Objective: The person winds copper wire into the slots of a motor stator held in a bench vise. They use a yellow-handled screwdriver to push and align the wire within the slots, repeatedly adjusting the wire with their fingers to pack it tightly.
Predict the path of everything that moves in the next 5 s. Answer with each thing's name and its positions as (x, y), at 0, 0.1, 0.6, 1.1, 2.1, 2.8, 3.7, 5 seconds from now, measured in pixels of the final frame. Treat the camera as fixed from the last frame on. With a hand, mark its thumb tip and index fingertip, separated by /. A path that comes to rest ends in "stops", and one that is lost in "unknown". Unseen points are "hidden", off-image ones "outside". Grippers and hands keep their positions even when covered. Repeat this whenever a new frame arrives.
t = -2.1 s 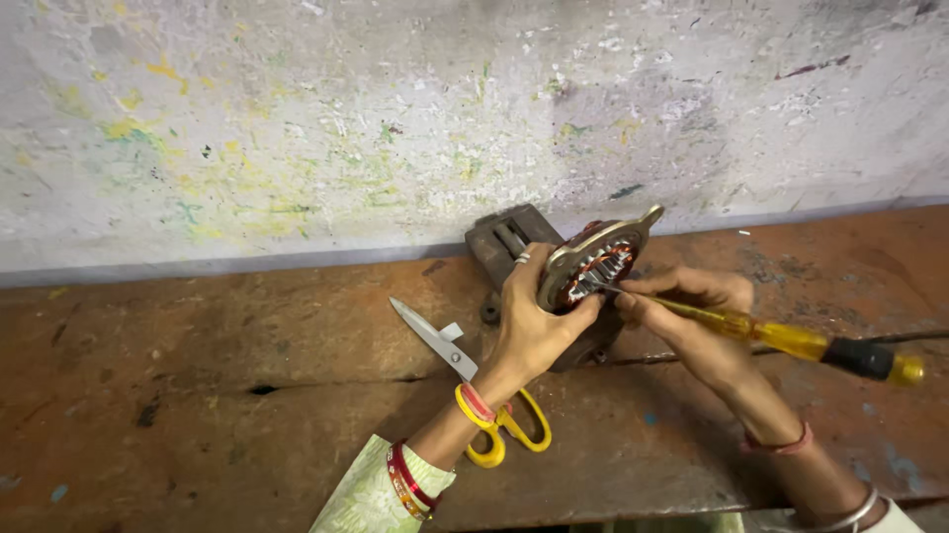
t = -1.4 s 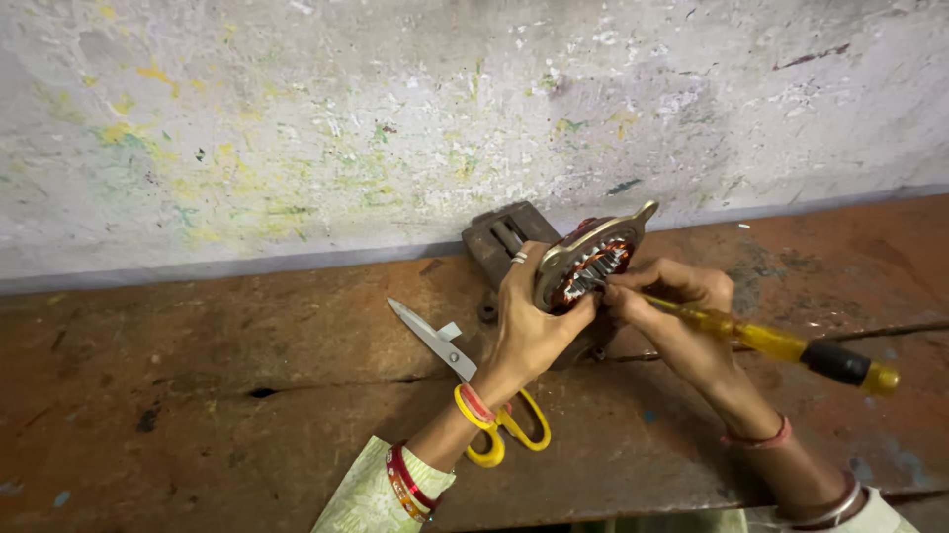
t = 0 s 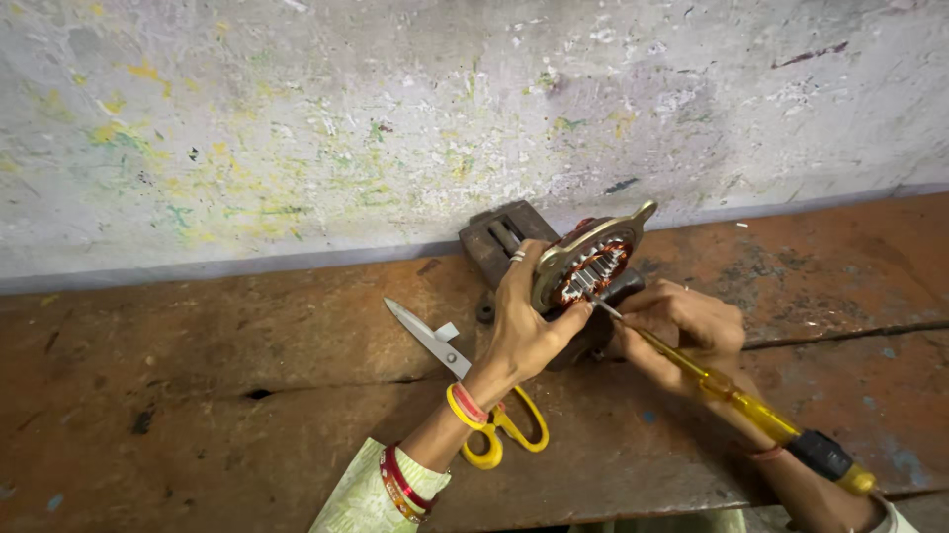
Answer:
yellow-handled screwdriver: (724, 389) (717, 395) (683, 407) (701, 386) (708, 397) (696, 388) (702, 375) (696, 378)
left hand: (586, 304)/(566, 259) (585, 303)/(562, 253) (584, 305)/(556, 251) (580, 304)/(555, 250) (592, 288)/(567, 259) stops
right hand: (624, 325)/(635, 321) (616, 329)/(631, 323) (601, 320)/(618, 324) (611, 312)/(617, 315) (631, 317)/(645, 318) (624, 304)/(631, 298) (624, 300)/(635, 300) (605, 305)/(625, 295)

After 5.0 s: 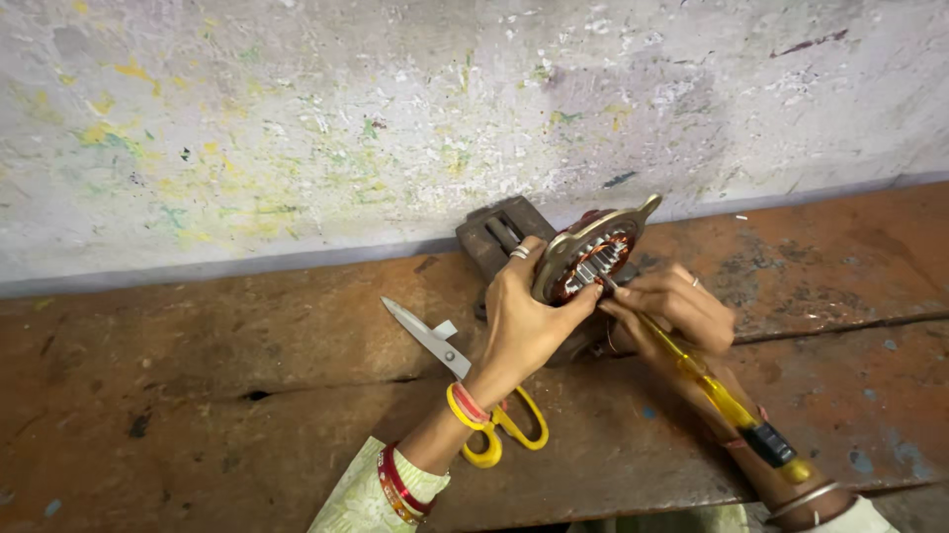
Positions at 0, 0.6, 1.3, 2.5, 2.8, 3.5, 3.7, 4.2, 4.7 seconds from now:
yellow-handled screwdriver: (698, 375) (704, 365) (845, 379) (654, 312) stops
thin copper wire strand: (609, 339) (609, 339) (609, 339) (617, 327) (621, 336) (624, 344) (625, 357) (638, 370) (620, 348)
left hand: (595, 285)/(572, 256) (595, 284)/(574, 253) (592, 284)/(571, 260) (596, 286)/(573, 263) (595, 287)/(570, 262) (595, 286)/(572, 259) (598, 290)/(566, 242) (574, 325)/(502, 259) (640, 408)/(646, 390)
right hand: (605, 302)/(625, 292) (626, 290)/(628, 290) (747, 310)/(725, 344) (634, 356)/(635, 348) (654, 364)/(648, 345) (667, 399)/(644, 380) (666, 406)/(648, 383) (670, 408)/(657, 382) (698, 438)/(687, 411)

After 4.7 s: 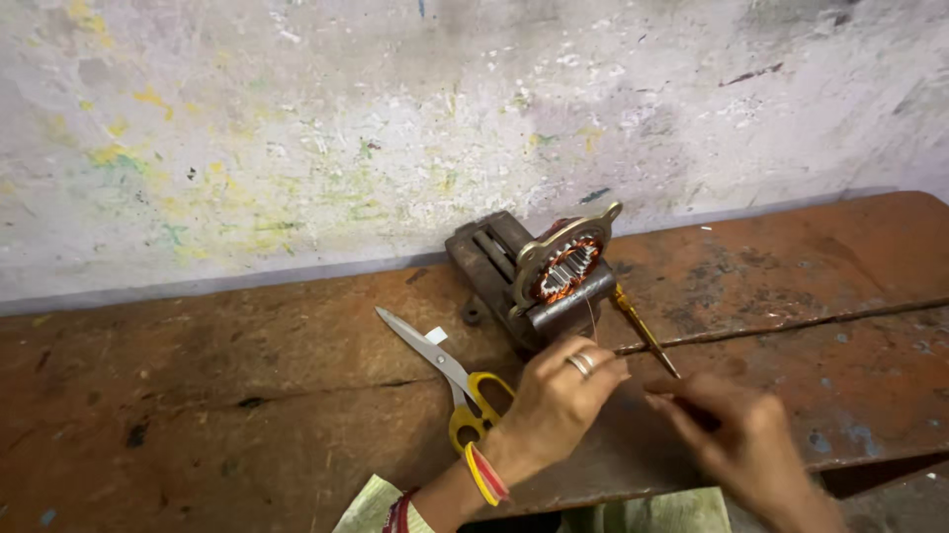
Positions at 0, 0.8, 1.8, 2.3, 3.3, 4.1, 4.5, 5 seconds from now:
thin copper wire strand: (595, 329) (581, 258) (580, 272) (563, 292) (573, 293) (570, 292) (566, 293) (561, 283)
left hand: (614, 383)/(619, 366) (495, 249)/(500, 248) (550, 249)/(565, 244) (547, 235)/(555, 235) (554, 228)/(552, 233) (553, 228)/(551, 236) (555, 229)/(557, 237) (542, 225)/(557, 218)
right hand: (668, 412)/(658, 388) (590, 260)/(600, 265) (585, 279)/(595, 254) (563, 304)/(571, 285) (577, 296)/(591, 299) (573, 299)/(584, 297) (572, 297)/(579, 292) (573, 289)/(573, 274)

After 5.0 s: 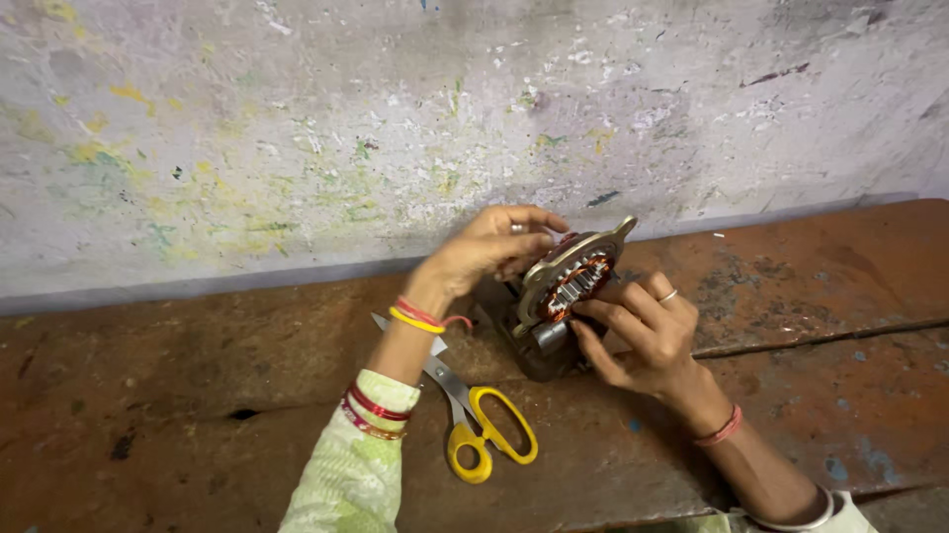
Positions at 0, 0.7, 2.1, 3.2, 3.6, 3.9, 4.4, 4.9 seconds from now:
thin copper wire strand: (569, 312) (567, 312) (569, 311) (588, 294) (596, 303) (599, 303) (594, 301) (589, 296)
left hand: (547, 242)/(563, 234) (531, 251)/(541, 253) (545, 272)/(566, 262) (551, 274)/(570, 259) (547, 272)/(564, 261) (545, 274)/(562, 262) (546, 272)/(565, 258) (555, 275)/(565, 265)
right hand: (581, 315)/(582, 301) (576, 308)/(587, 302) (579, 311)/(586, 302) (606, 309)/(603, 288) (630, 344)/(610, 298) (644, 370)/(621, 305) (612, 342)/(623, 297) (625, 331)/(604, 293)

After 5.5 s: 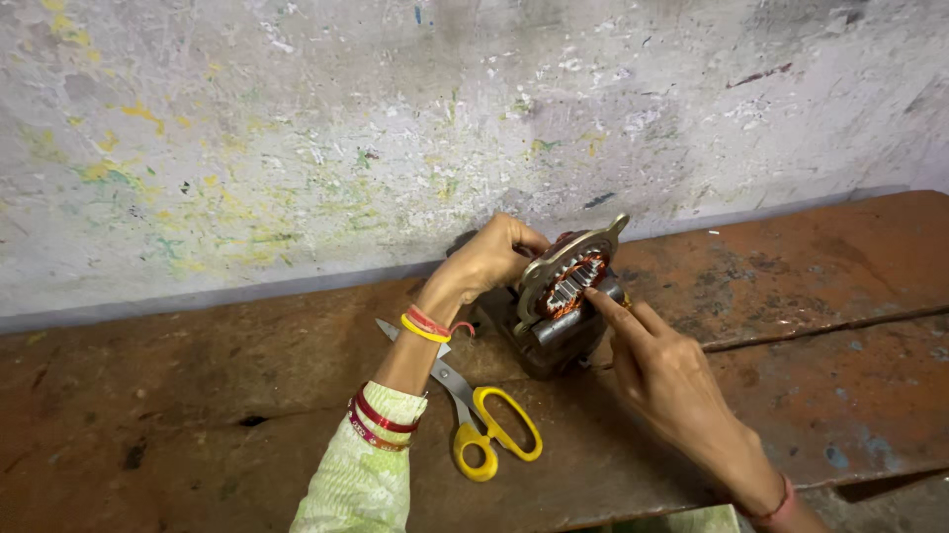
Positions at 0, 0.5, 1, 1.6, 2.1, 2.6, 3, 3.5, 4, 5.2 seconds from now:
thin copper wire strand: (584, 293) (581, 293) (583, 293) (568, 304) (570, 304) (576, 294) (576, 294) hidden hidden (606, 287)
left hand: (543, 275)/(559, 264) (543, 277)/(555, 266) (542, 274)/(556, 261) (539, 274)/(554, 265) (536, 274)/(553, 266) (541, 273)/(555, 269) (537, 246)/(545, 222) (600, 392)/(618, 371) (618, 378)/(643, 348) (472, 273)/(479, 264)
right hand: (623, 347)/(597, 288) (641, 365)/(591, 278) (633, 379)/(597, 280) (582, 310)/(575, 297) (586, 311)/(581, 294) (590, 319)/(585, 288) (586, 327)/(586, 288) (624, 358)/(629, 302) (657, 433)/(663, 369) (616, 285)/(626, 281)

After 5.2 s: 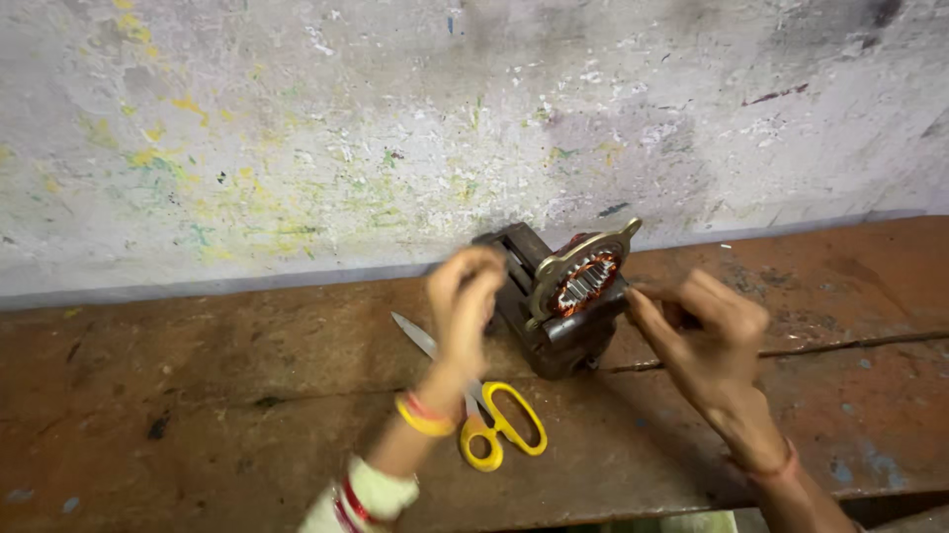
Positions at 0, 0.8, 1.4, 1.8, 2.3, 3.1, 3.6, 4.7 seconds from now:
thin copper wire strand: (623, 293) (599, 264) (596, 311) (594, 314) (587, 310) stops
left hand: (495, 273)/(502, 265) (579, 277)/(596, 268) (563, 268)/(579, 263) (567, 259)/(578, 262) (572, 255)/(579, 258) (573, 250)/(578, 250) (555, 272)/(567, 275) (557, 255)/(571, 261)
right hand: (632, 291)/(642, 288) (606, 268)/(616, 261) (597, 344)/(618, 312) (605, 321)/(605, 310) (601, 317)/(598, 306) stops

